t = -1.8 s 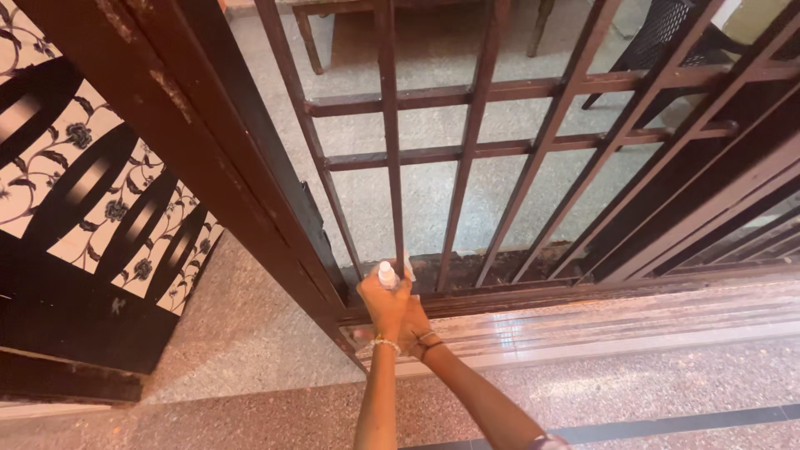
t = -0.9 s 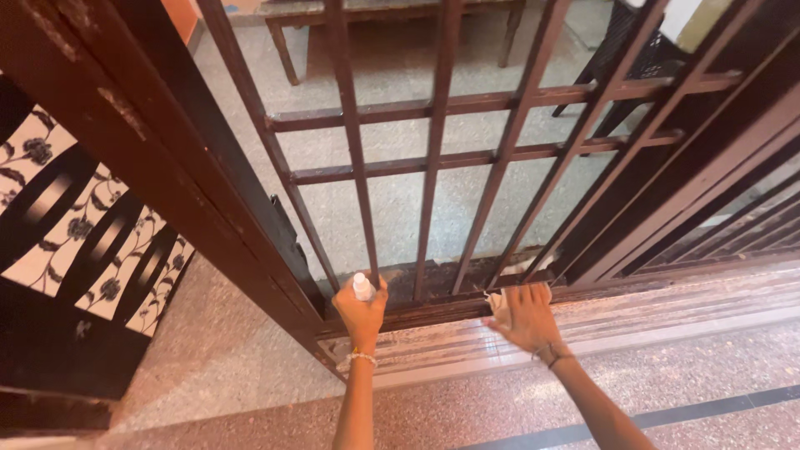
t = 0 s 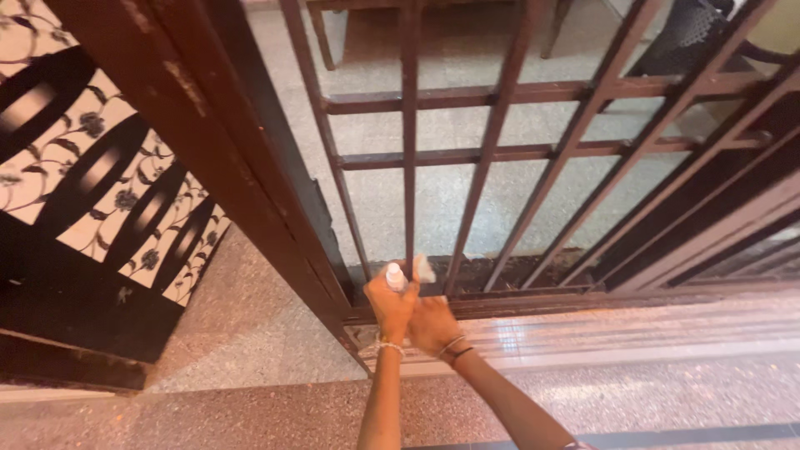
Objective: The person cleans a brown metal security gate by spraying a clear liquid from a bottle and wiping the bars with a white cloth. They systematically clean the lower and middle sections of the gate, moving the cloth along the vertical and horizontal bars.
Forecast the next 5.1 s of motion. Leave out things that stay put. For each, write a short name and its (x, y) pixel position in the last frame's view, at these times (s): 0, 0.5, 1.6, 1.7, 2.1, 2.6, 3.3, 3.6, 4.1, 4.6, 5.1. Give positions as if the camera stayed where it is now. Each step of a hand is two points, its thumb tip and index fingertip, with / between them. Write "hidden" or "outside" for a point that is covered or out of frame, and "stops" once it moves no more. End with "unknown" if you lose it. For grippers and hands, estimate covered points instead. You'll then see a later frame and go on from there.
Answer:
white cloth: (422, 270) (549, 270) (495, 269) (527, 271) (515, 269) (394, 261) (552, 261) (555, 266) (477, 265) (444, 258) (406, 262)
right hand: (398, 324)/(402, 308) (519, 309)/(535, 277) (478, 311)/(474, 295) (507, 310)/(512, 294) (480, 323)/(497, 292) (372, 308)/(381, 266) (518, 296)/(535, 302) (516, 322)/(541, 283) (448, 331)/(476, 299) (412, 310)/(415, 259) (387, 305)/(389, 289)

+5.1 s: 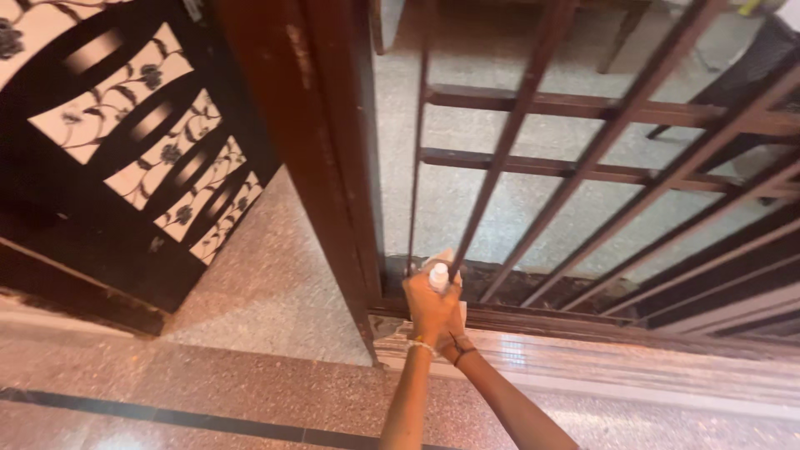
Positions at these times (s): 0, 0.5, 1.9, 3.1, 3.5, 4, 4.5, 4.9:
white cloth: (444, 261) (469, 277) (454, 263) (702, 252) (710, 215) (589, 292) outside (715, 237)
right hand: (419, 301)/(422, 285) (432, 297)/(442, 280) (414, 317)/(420, 296) (747, 239)/(768, 213) (763, 206)/(769, 191) (606, 284)/(611, 280) outside (743, 235)/(760, 229)

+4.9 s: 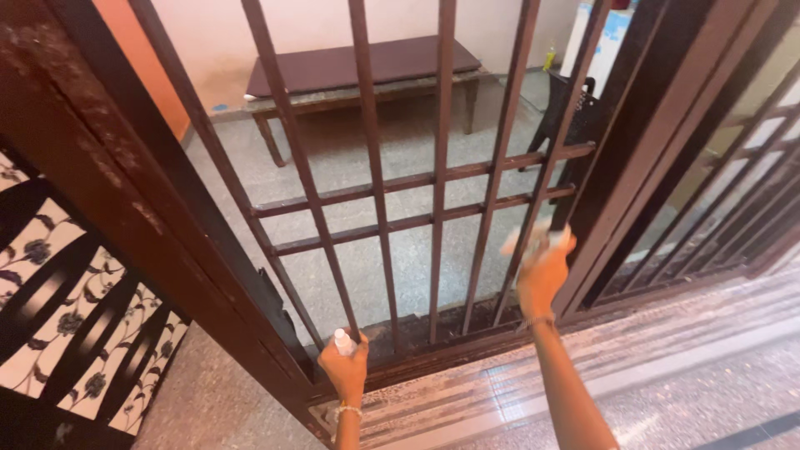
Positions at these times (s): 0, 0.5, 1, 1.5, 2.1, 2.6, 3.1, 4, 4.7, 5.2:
white cloth: (531, 241) (544, 305) (485, 216) (461, 322) (453, 241) (448, 336) (424, 211) (425, 338) (387, 295) (380, 337)
right hand: (545, 235)/(554, 226) (547, 306)/(546, 286) (476, 219)/(500, 197) (454, 325)/(468, 317) (462, 227)/(472, 218) (456, 325)/(459, 315) (418, 234)/(426, 215) (424, 350)/(425, 337) (382, 309)/(388, 301) (393, 334)/(397, 314)

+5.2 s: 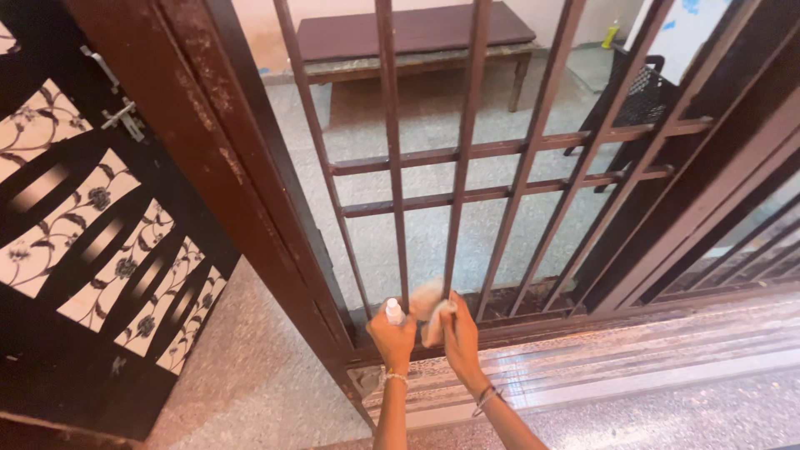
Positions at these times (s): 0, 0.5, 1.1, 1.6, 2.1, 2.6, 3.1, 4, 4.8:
small clear spray bottle with white nozzle: (394, 312) (395, 314) (388, 319) (367, 308) (366, 315) (345, 374) (388, 307) (407, 280) (413, 270)
white cloth: (430, 309) (434, 251) (454, 295) (407, 261) (412, 332) (358, 265) (415, 322) (467, 213) (489, 229)
left hand: (411, 308)/(405, 302) (409, 308)/(406, 305) (402, 317)/(393, 299) (381, 305)/(332, 229) (372, 304)/(358, 260) (362, 374)/(324, 298) (402, 312)/(381, 229) (421, 280)/(411, 260) (427, 277)/(421, 270)
right hand: (444, 307)/(449, 289) (446, 239)/(450, 233) (449, 300)/(458, 278) (389, 276)/(389, 264) (408, 331)/(414, 313) (353, 277)/(361, 258) (412, 327)/(421, 315) (464, 232)/(460, 193) (519, 257)/(497, 219)

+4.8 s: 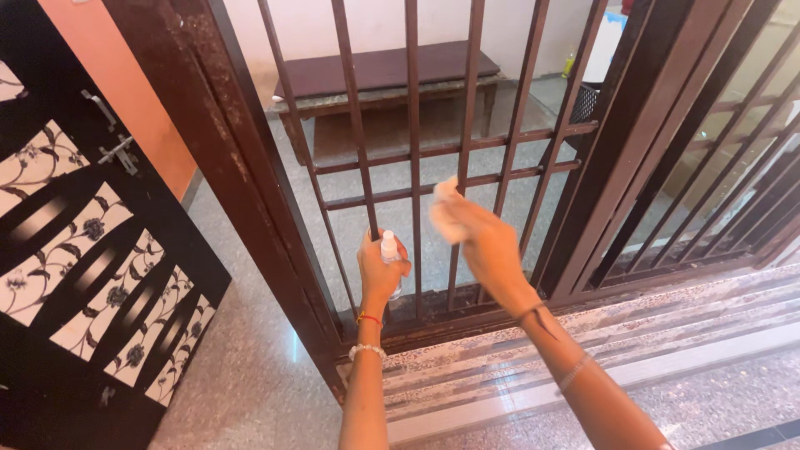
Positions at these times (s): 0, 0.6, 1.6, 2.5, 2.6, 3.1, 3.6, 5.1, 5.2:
small clear spray bottle with white nozzle: (391, 260) (387, 263) (386, 265) (440, 309) (450, 301) (532, 231) (517, 182) (496, 215) (497, 214)
white cloth: (446, 210) (467, 193) (507, 186) (420, 253) (437, 252) (391, 206) (387, 201) stops
left hand: (404, 266)/(398, 259) (403, 268)/(396, 263) (399, 269)/(388, 252) (452, 285)/(433, 268) (468, 294)/(449, 268) (400, 217)/(386, 187) (408, 226)/(394, 197) (397, 209)/(393, 188) (403, 197)/(403, 182)
right hand: (473, 231)/(451, 201) (470, 199)/(465, 175) (516, 196)/(507, 171) (472, 315)/(481, 275) (456, 326)/(461, 286) (524, 230)/(532, 212) (498, 179)/(525, 168) (471, 215)/(480, 204) (474, 215)/(481, 206)

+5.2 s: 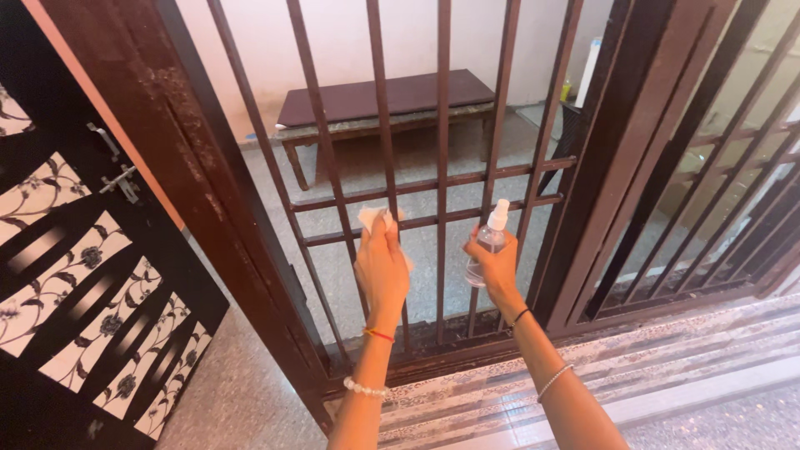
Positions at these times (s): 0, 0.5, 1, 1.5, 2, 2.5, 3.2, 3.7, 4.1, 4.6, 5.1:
white cloth: (378, 225) (375, 227) (368, 226) (326, 239) (315, 238) (319, 237) (314, 193) (318, 193) (316, 187) (323, 192) (373, 183)
left hand: (392, 227)/(392, 212) (388, 238)/(384, 214) (366, 267)/(368, 224) (341, 258)/(337, 229) (313, 273)/(319, 230) (326, 272)/(329, 231) (329, 221)/(327, 187) (325, 232)/(331, 193) (333, 205)/(326, 205) (346, 226)/(331, 197) (372, 211)/(365, 162)
right hand: (466, 245)/(473, 236) (465, 250)/(473, 238) (457, 257)/(481, 222) (456, 257)/(477, 226) (457, 260)/(475, 223) stops

